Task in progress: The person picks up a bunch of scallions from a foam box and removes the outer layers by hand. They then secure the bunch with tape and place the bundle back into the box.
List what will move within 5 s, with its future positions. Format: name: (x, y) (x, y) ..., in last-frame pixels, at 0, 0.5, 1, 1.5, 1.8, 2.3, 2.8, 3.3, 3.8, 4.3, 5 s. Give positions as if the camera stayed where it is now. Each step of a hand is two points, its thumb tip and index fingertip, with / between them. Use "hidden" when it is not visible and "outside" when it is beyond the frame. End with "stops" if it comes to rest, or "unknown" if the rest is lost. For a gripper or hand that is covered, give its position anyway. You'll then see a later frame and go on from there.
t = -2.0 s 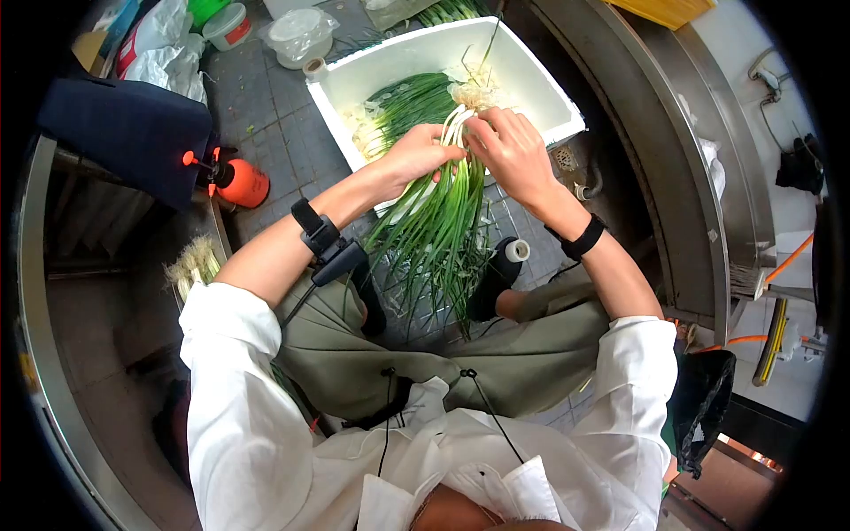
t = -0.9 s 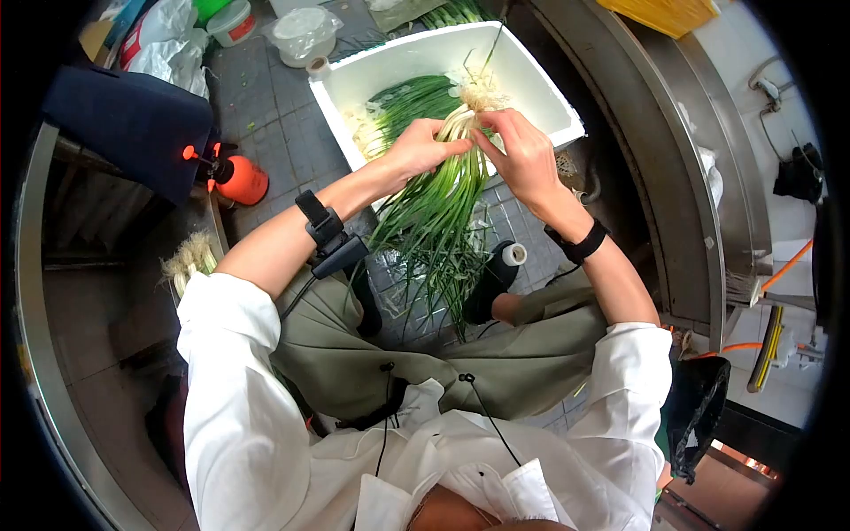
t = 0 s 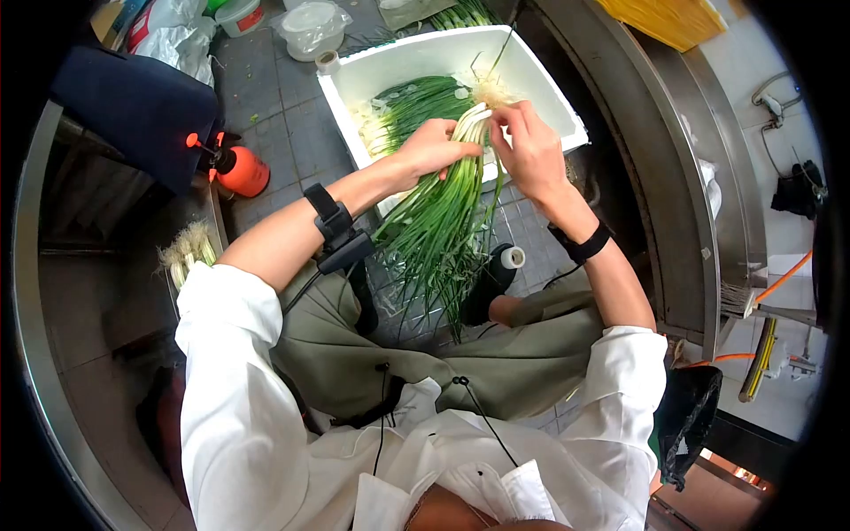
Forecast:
bunch of scallions: (449, 186) (456, 187) (450, 182) (442, 162) (440, 171) (458, 190) (453, 195) (456, 192) (453, 190) stops
left hand: (481, 147)/(477, 144) (485, 149)/(482, 148) (470, 142)/(466, 146) (460, 126)/(466, 131) (457, 130)/(460, 131) (476, 161)/(477, 152) (473, 168)/(478, 164) (474, 146)/(479, 143) (472, 144)/(475, 132) (473, 146)/(476, 135) (470, 137)/(474, 123)
right hand: (495, 119)/(500, 114) (512, 116)/(520, 110) (510, 129)/(524, 121) (498, 228)/(495, 221) (493, 174)/(489, 162) (486, 139)/(485, 123) (484, 145)/(486, 140) (487, 145)/(493, 140) (486, 142)/(492, 131) (483, 144)/(488, 138) (473, 148)/(486, 137)

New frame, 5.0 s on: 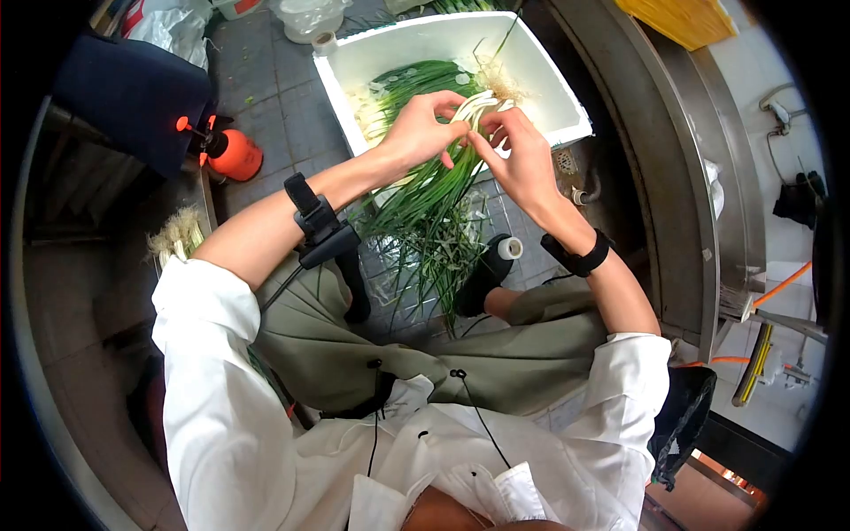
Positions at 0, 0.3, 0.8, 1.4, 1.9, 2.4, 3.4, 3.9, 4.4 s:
bunch of scallions: (446, 178) (449, 178) (448, 178) (451, 176) (451, 177) (446, 164) (453, 169) (440, 129) (436, 119)
left hand: (472, 122)/(477, 108) (475, 125)/(473, 108) (470, 123)/(470, 111) (472, 129)/(473, 115) (472, 131)/(474, 114) (461, 113)/(463, 96) (476, 126)/(479, 107) (463, 82)/(455, 73) (463, 74)/(460, 64)
right hand: (475, 134)/(490, 123) (481, 132)/(489, 119) (480, 131)/(483, 114) (485, 131)/(491, 124) (481, 130)/(491, 125) (481, 145)/(491, 142) (490, 132)/(496, 133) (490, 198)/(491, 187) (495, 198)/(489, 186)

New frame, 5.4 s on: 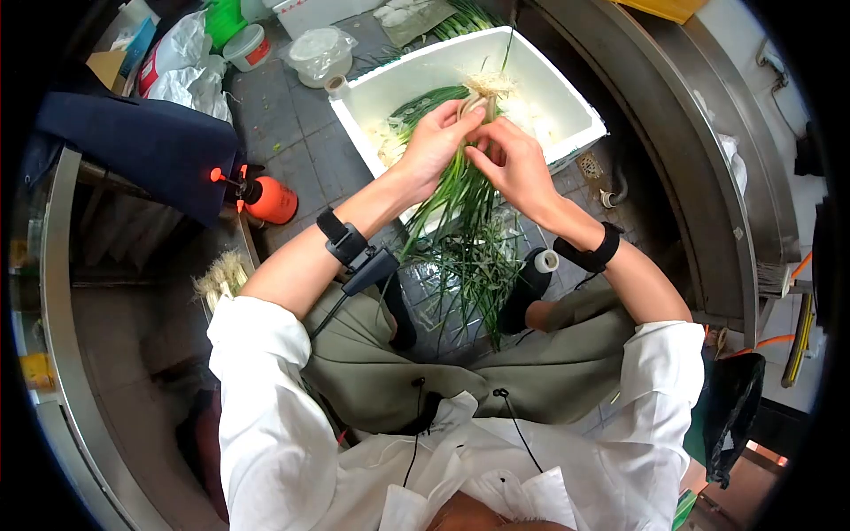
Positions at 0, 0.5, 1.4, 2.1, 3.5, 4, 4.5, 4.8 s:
bunch of scallions: (461, 173) (469, 174) (466, 173) (467, 189) (470, 202) (468, 196) (469, 204) (468, 204)
left hand: (480, 106)/(484, 105) (487, 127)/(488, 114) (471, 147)/(481, 120) (491, 142)/(488, 127) (500, 155)/(498, 155) (494, 152)/(490, 152) (499, 159)/(493, 154) (502, 160)/(493, 155)
right hand: (471, 151)/(473, 137) (492, 136)/(496, 131) (585, 112)/(588, 103) (518, 130)/(523, 129) (523, 136)/(533, 136) (525, 144)/(529, 129) (520, 141)/(525, 133) (519, 141)/(527, 137)

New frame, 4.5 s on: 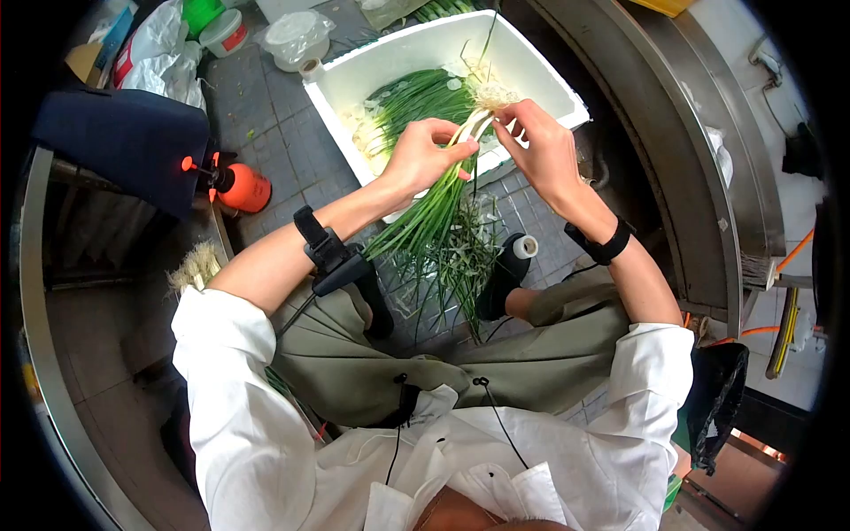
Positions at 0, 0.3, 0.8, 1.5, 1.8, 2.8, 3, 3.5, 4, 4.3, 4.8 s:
bunch of scallions: (445, 189) (444, 189) (446, 191) (446, 189) (448, 189) (429, 153) (424, 153) (428, 155) (432, 158) (428, 159) (441, 161)
left hand: (477, 142)/(471, 136) (480, 143)/(471, 138) (479, 144)/(471, 140) (477, 142)/(472, 141) (480, 144)/(473, 142) (428, 92)/(440, 99) (425, 93)/(437, 98) (430, 92)/(441, 96) (434, 93)/(448, 98) (433, 94)/(446, 99) (451, 99)/(463, 104)
right hand: (500, 123)/(506, 115) (499, 123)/(507, 119) (496, 123)/(504, 118) (494, 121)/(500, 112) (495, 120)/(497, 121) (512, 212)/(493, 194) (498, 199)/(490, 188) (482, 226)/(474, 214) (471, 254)/(466, 246) (465, 255)/(454, 243) (457, 132)/(469, 118)

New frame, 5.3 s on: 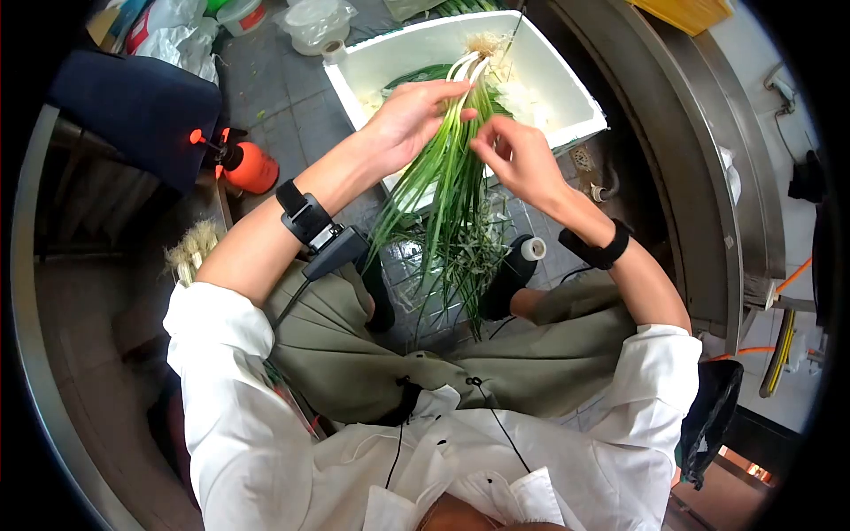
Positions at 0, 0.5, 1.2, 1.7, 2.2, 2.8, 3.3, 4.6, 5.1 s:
bunch of scallions: (454, 153) (463, 155) (500, 158) (487, 151) (480, 148) (476, 149) (470, 147) (458, 151) (453, 159)
left hand: (463, 80)/(473, 86) (474, 96)/(492, 97) (506, 131)/(504, 91) (494, 123)/(500, 107) (486, 109)/(496, 103) (489, 108)/(494, 100) (484, 109)/(489, 101) (484, 127)/(490, 104) (475, 130)/(488, 108)
right hand: (477, 143)/(487, 143) (500, 125)/(504, 118) (532, 114)/(514, 114) (513, 118)/(510, 98) (524, 111)/(513, 97) (500, 131)/(493, 123) (499, 134)/(494, 116) (507, 132)/(506, 101) (508, 127)/(515, 96)

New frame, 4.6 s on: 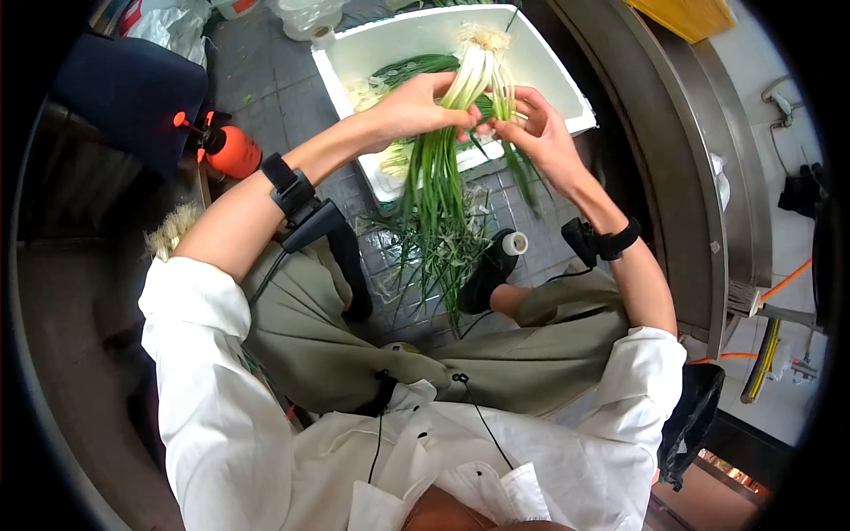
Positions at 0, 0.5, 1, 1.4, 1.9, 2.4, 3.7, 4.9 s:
bunch of scallions: (445, 139) (439, 148) (443, 159) (438, 167) (437, 168) (426, 162) (437, 141) (466, 145)
left hand: (473, 116)/(480, 94) (464, 119)/(478, 97) (470, 129)/(479, 115) (466, 133)/(470, 107) (476, 145)/(478, 118) (474, 151)/(484, 130) (468, 129)/(483, 112) (483, 102)/(482, 84)
right hand: (497, 122)/(497, 91) (497, 117)/(507, 86) (481, 119)/(500, 118) (474, 133)/(488, 134) (485, 121)/(491, 119) (522, 90)/(530, 88) (482, 119)/(463, 117) (473, 122)/(468, 114)

